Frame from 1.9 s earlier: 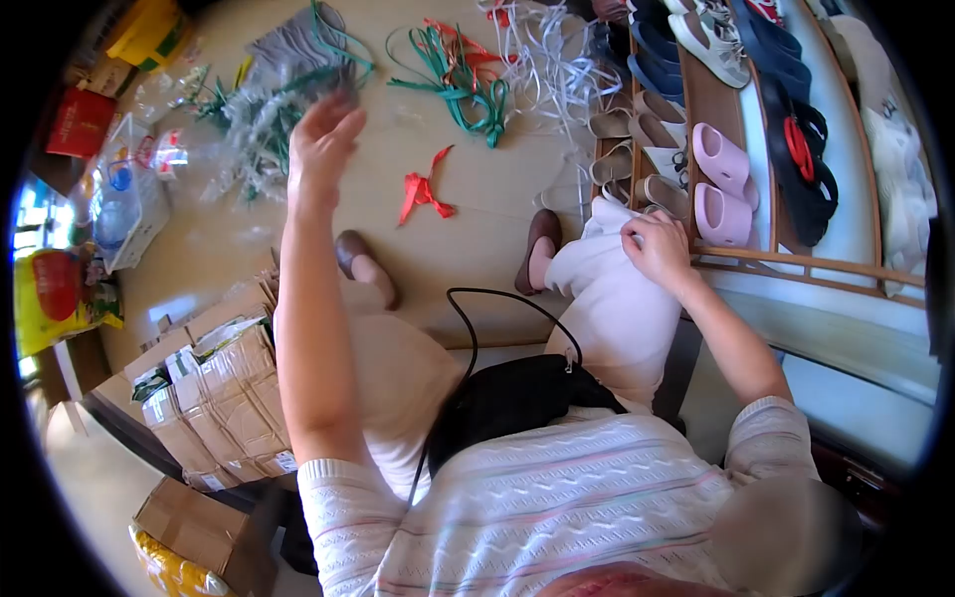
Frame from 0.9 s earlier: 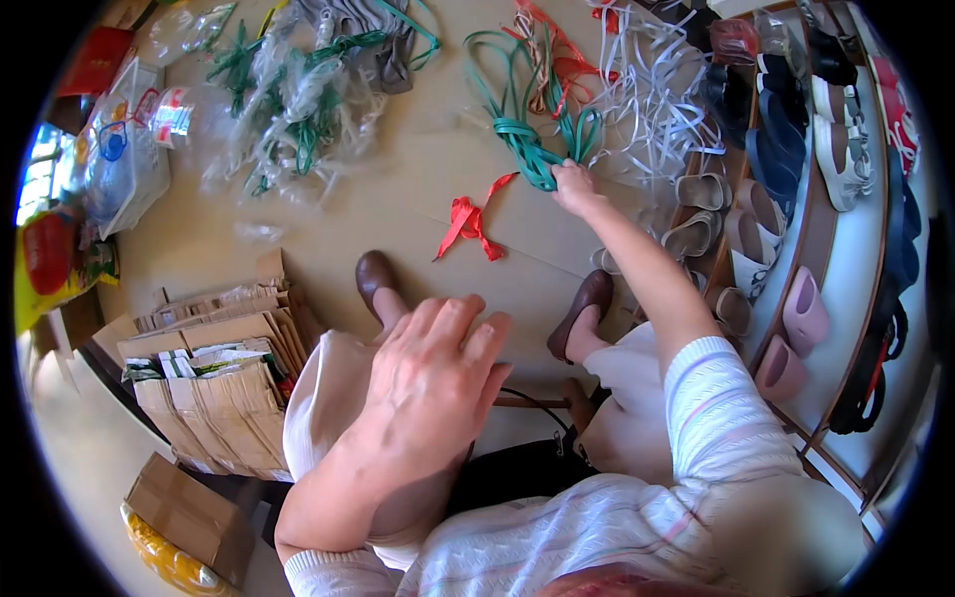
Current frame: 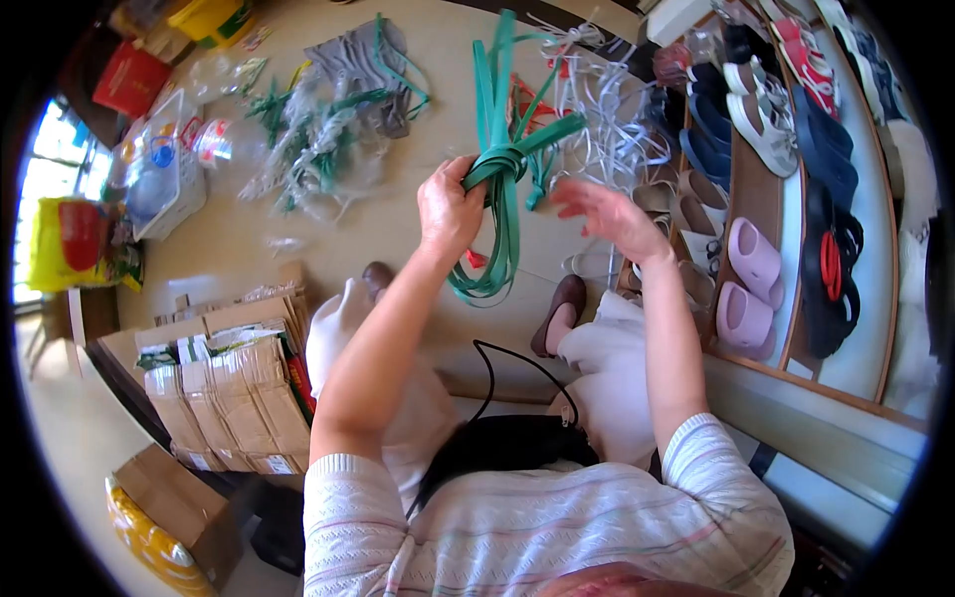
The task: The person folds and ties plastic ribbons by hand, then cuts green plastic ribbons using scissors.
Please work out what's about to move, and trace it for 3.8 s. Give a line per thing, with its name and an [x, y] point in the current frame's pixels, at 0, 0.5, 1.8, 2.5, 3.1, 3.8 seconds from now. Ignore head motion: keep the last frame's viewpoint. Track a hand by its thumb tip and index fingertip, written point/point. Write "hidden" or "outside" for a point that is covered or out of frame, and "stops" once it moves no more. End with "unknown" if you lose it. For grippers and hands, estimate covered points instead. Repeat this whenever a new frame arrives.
green plastic ribbon bundle: [500, 161] [545, 194] [496, 180] [596, 221] [517, 209] [534, 225]
left hand: [479, 176]/[479, 159] [535, 202]/[546, 198] [298, 159]/[291, 132] [424, 142]/[412, 128] [520, 181]/[512, 170] [534, 253]/[535, 234]
right hand: [588, 229]/[562, 187] [581, 192]/[558, 186] [700, 164]/[680, 173] [603, 169]/[584, 181] [513, 241]/[505, 233] [549, 218]/[541, 197]

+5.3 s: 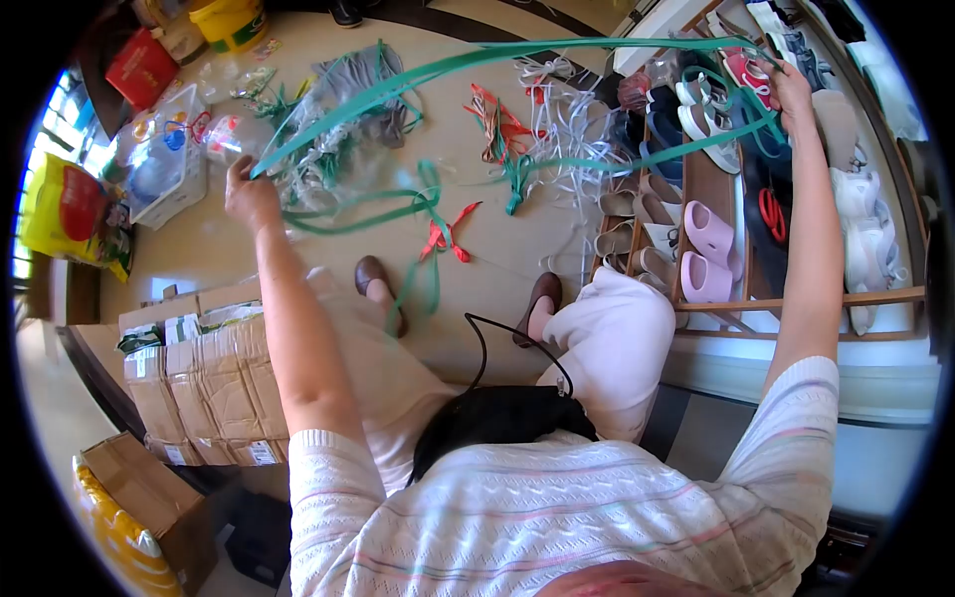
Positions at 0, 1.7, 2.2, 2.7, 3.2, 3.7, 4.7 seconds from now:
green plastic ribbon bundle: [433, 75] [555, 161] [533, 164] [512, 166] [536, 193] [516, 179] [491, 133]
red-handled scissors: [771, 209] [771, 209] [771, 209] [771, 209] [767, 208] [686, 204] [561, 193]
left hand: [254, 163]/[248, 158] [505, 209]/[502, 228] unknown
right hand: [760, 58]/[761, 59] [743, 32]/[739, 28] unknown

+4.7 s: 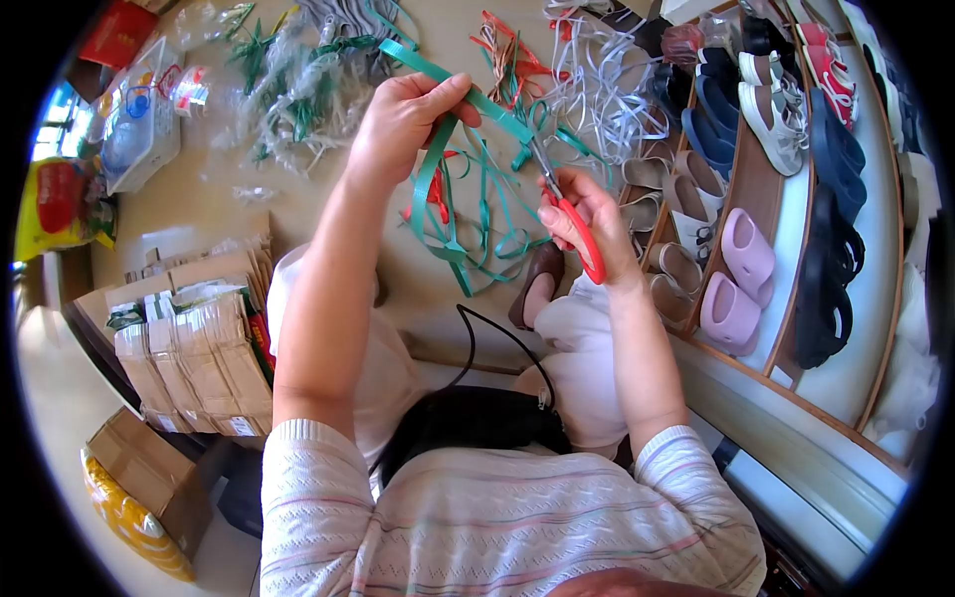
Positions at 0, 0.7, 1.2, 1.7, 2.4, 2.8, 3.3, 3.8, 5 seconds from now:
green plastic ribbon bundle: [466, 107] [456, 108] [461, 110] [467, 117] [468, 128] [469, 132] [473, 133] [480, 139] [466, 135]
red-handled scissors: [564, 209] [541, 217] [538, 219] stops
left hand: [462, 78]/[468, 99] [467, 94]/[458, 115] [470, 97]/[459, 121] [472, 106]/[457, 129] [474, 112]/[461, 133] [472, 107]/[462, 130] [477, 112]/[465, 134] [488, 115]/[483, 139] [437, 90]/[435, 65]
right hand: [541, 212]/[541, 183] [521, 217]/[519, 196] [518, 221]/[514, 206] [513, 229]/[511, 222] [504, 219]/[509, 227] [505, 225]/[514, 232] [508, 224]/[521, 200] [510, 219]/[528, 202] [510, 221]/[500, 197]

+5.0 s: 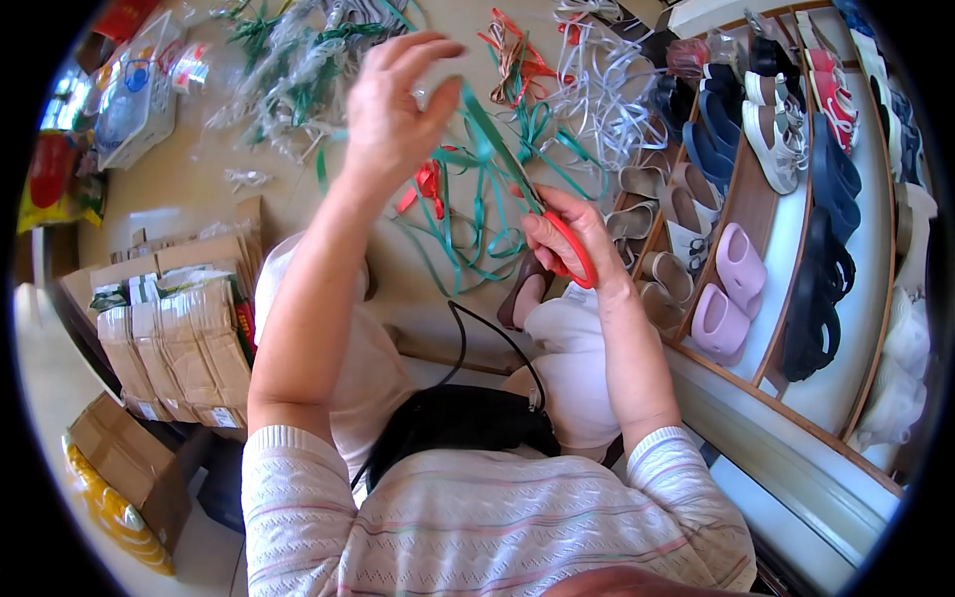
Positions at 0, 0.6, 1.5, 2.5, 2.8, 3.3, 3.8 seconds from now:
green plastic ribbon bundle: [483, 131] [481, 158] [468, 163] [476, 178] [460, 163] [463, 167] [473, 177]
red-handled scissors: [548, 219] [552, 235] [546, 237] [542, 245] stops
left hand: [461, 82]/[462, 57] [470, 149]/[458, 147] [446, 143]/[436, 135] [465, 163]/[455, 165] [441, 147]/[431, 148] [452, 152]/[440, 155] [463, 165]/[453, 167]
right hand: [523, 222]/[512, 197] [530, 239]/[538, 210] [525, 254]/[528, 205] [531, 250]/[513, 237] [536, 252]/[517, 241] [528, 255]/[511, 244] [523, 259]/[514, 254]

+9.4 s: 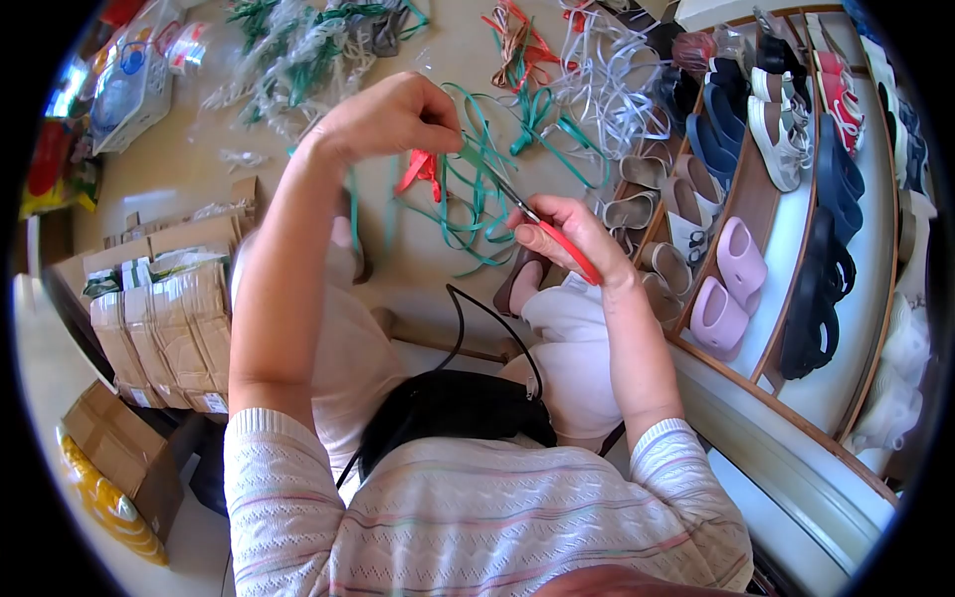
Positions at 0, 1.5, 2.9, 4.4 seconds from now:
green plastic ribbon bundle: [470, 154] [483, 165] [460, 110] [468, 134]
red-handled scissors: [542, 225] [536, 228] [588, 196] [575, 229]
left hand: [453, 145]/[446, 145] [462, 156]/[457, 148] [432, 103]/[432, 101] [437, 115]/[437, 116]
right hand: [514, 234]/[512, 230] [505, 235]/[509, 227] [580, 194]/[562, 189] [554, 251]/[536, 222]

